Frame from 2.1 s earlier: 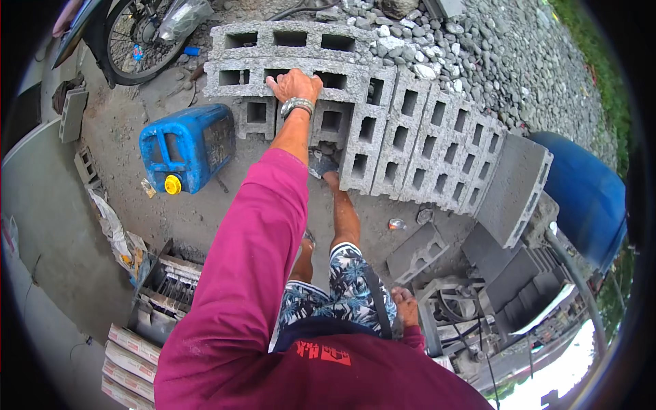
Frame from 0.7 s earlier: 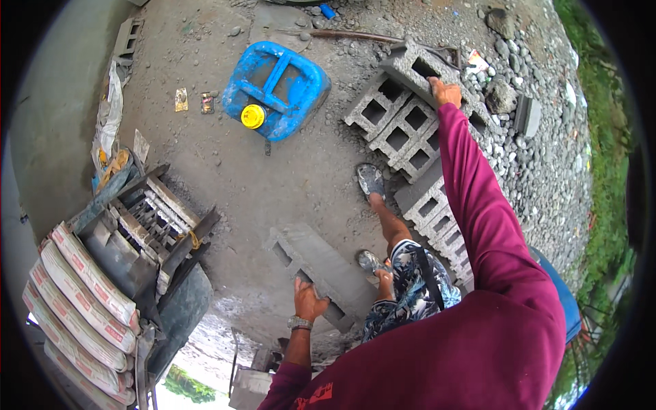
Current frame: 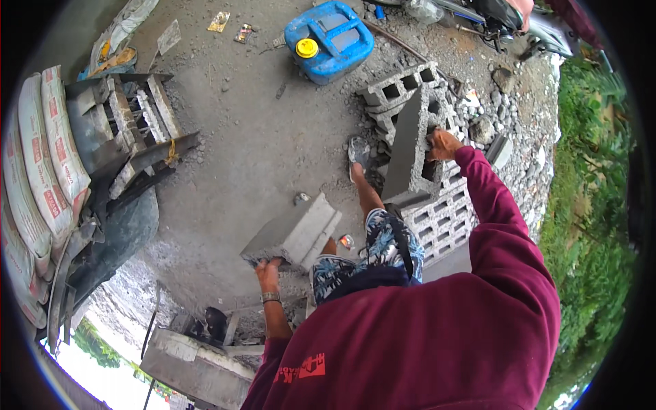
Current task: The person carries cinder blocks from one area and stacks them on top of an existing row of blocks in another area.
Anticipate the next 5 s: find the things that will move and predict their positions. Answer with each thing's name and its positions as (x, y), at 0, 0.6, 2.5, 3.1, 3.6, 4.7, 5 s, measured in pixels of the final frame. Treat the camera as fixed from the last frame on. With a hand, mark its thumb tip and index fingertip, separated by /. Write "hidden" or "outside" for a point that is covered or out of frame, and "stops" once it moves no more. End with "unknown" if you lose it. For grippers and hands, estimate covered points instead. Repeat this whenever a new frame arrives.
gray cinder block: (292, 234) (291, 244) (282, 253) (268, 301) (253, 305) (149, 315) (136, 316)
gray cinder block: (415, 146) (434, 200) (420, 171) (231, 203) (163, 259) (120, 272) (113, 279)
left hand: (279, 258)/(276, 256) (276, 266)/(272, 263) (289, 268)/(296, 268) (278, 316)/(293, 307) (264, 313)/(265, 305) (152, 322)/(157, 319) (138, 321)/(142, 317)
right hand: (430, 160)/(437, 148) (437, 229)/(438, 214) (446, 186)/(451, 174) (253, 196)/(252, 185) (167, 255)/(161, 244) (119, 270)/(119, 268) (106, 280)/(105, 276)

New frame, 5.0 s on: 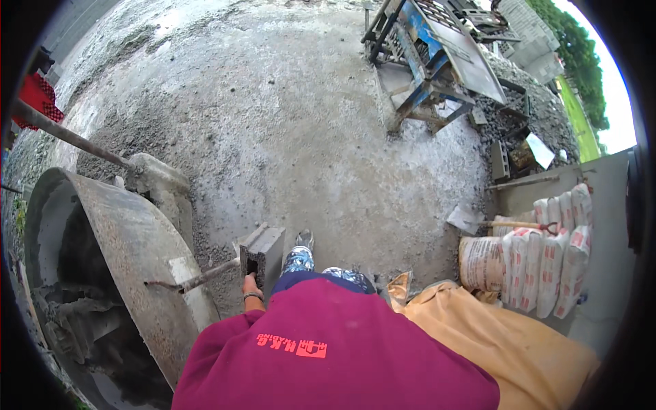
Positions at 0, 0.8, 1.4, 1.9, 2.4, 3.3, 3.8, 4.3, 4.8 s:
gray cinder block: (262, 253) (240, 103) (266, 18) outside outside outside outside (431, 1) (439, 3)
gray cinder block: (354, 274) (338, 109) (340, 26) (346, 6) (351, 4) (395, 0) (429, 13) (451, 21) (468, 28)
left hand: (254, 270)/(256, 275) (233, 109)/(236, 117) (261, 19)/(265, 22) outside outside outside outside outside (438, 1)/(438, 3)
right hand: (373, 302)/(377, 301) (348, 120)/(355, 121) (339, 31)/(344, 33) (341, 6)/(343, 9) (339, 0)/(341, 3) outside (422, 6)/(424, 11) (448, 23)/(448, 25) (466, 25)/(469, 29)

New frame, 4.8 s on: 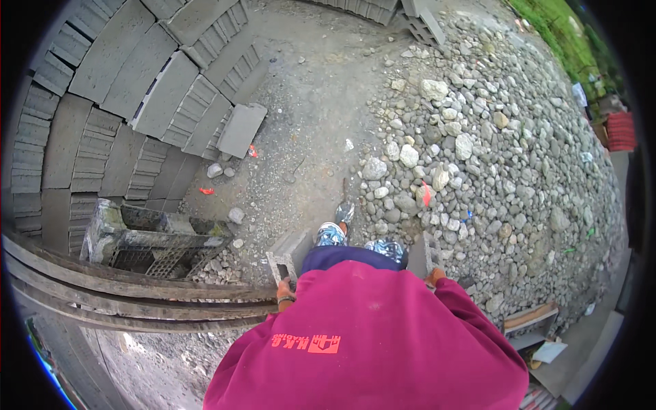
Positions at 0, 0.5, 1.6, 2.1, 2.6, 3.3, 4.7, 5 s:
gray cinder block: (290, 255) (272, 166) (279, 44) (262, 41) (232, 29) (221, 6) outside outside
gray cinder block: (423, 256) (391, 115) (341, 6) outside outside (208, 3) outside outside
left hand: (289, 270)/(293, 273) (269, 165)/(274, 168) (276, 28)/(279, 35) (257, 17)/(260, 20) (227, 8)/(232, 12) outside outside outside
right hand: (420, 283)/(431, 278) (398, 135)/(404, 135) (344, 7)/(347, 8) outside outside (208, 0)/(206, 2) outside outside

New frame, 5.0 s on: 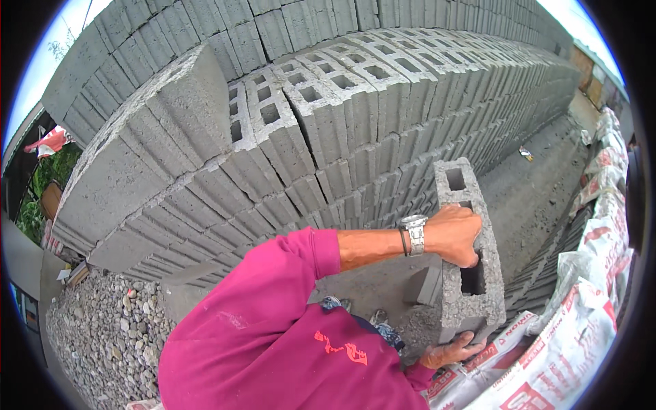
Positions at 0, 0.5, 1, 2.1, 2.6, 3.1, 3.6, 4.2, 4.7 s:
gray cinder block: (468, 251) (386, 143) (238, 109) (218, 74) (216, 63) (223, 85) stops
left hand: (468, 256)/(456, 238) (355, 83)/(322, 64) (224, 74)/(206, 74) (197, 119)/(163, 99) (198, 93)/(176, 82) (174, 157)/(153, 146) (283, 325)/(284, 329) (243, 373)/(245, 369) (268, 336)/(269, 341)
right hand: (472, 334)/(482, 328) (387, 231)/(403, 227) (271, 166)/(293, 162) (224, 136)/(248, 78) (223, 101)/(246, 58) (222, 103)/(244, 64) (345, 249)/(349, 244) (425, 268)/(430, 264) (420, 286)/(423, 283)

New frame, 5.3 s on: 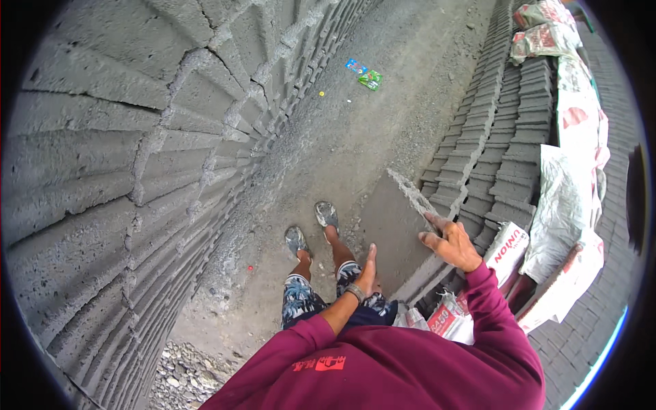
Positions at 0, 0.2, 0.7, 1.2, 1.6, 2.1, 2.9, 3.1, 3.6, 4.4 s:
gray cinder block: (405, 234) (428, 256) (544, 351) hidden hidden hidden hidden hidden hidden hidden
left hand: (372, 249)/(379, 258) (397, 252)/(422, 258) (414, 381)/(459, 310) unknown
right hand: (428, 239)/(433, 218) (457, 292)/(470, 261) unknown

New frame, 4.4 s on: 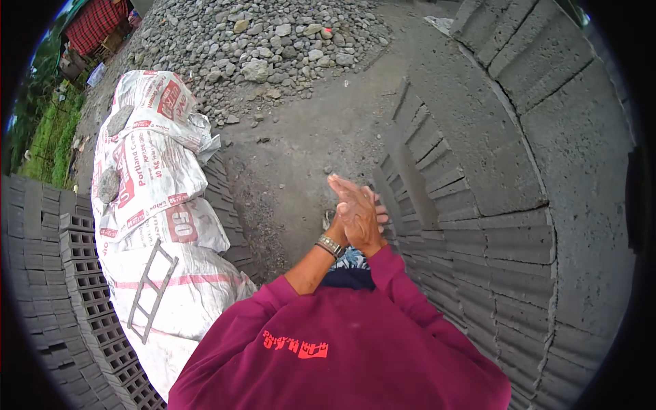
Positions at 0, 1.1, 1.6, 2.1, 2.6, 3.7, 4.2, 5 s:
left hand: (334, 182)/(360, 192) (272, 50)/(272, 53) (349, 23)/(347, 26) (386, 10)/(386, 13) (429, 5)/(428, 8) outside outside outside
right hand: (352, 198)/(344, 180) (386, 98)/(384, 103) (422, 64)/(421, 69) (450, 41)/(449, 44) (470, 34)/(468, 36) (502, 27)/(501, 30) (495, 11)/(495, 13) outside

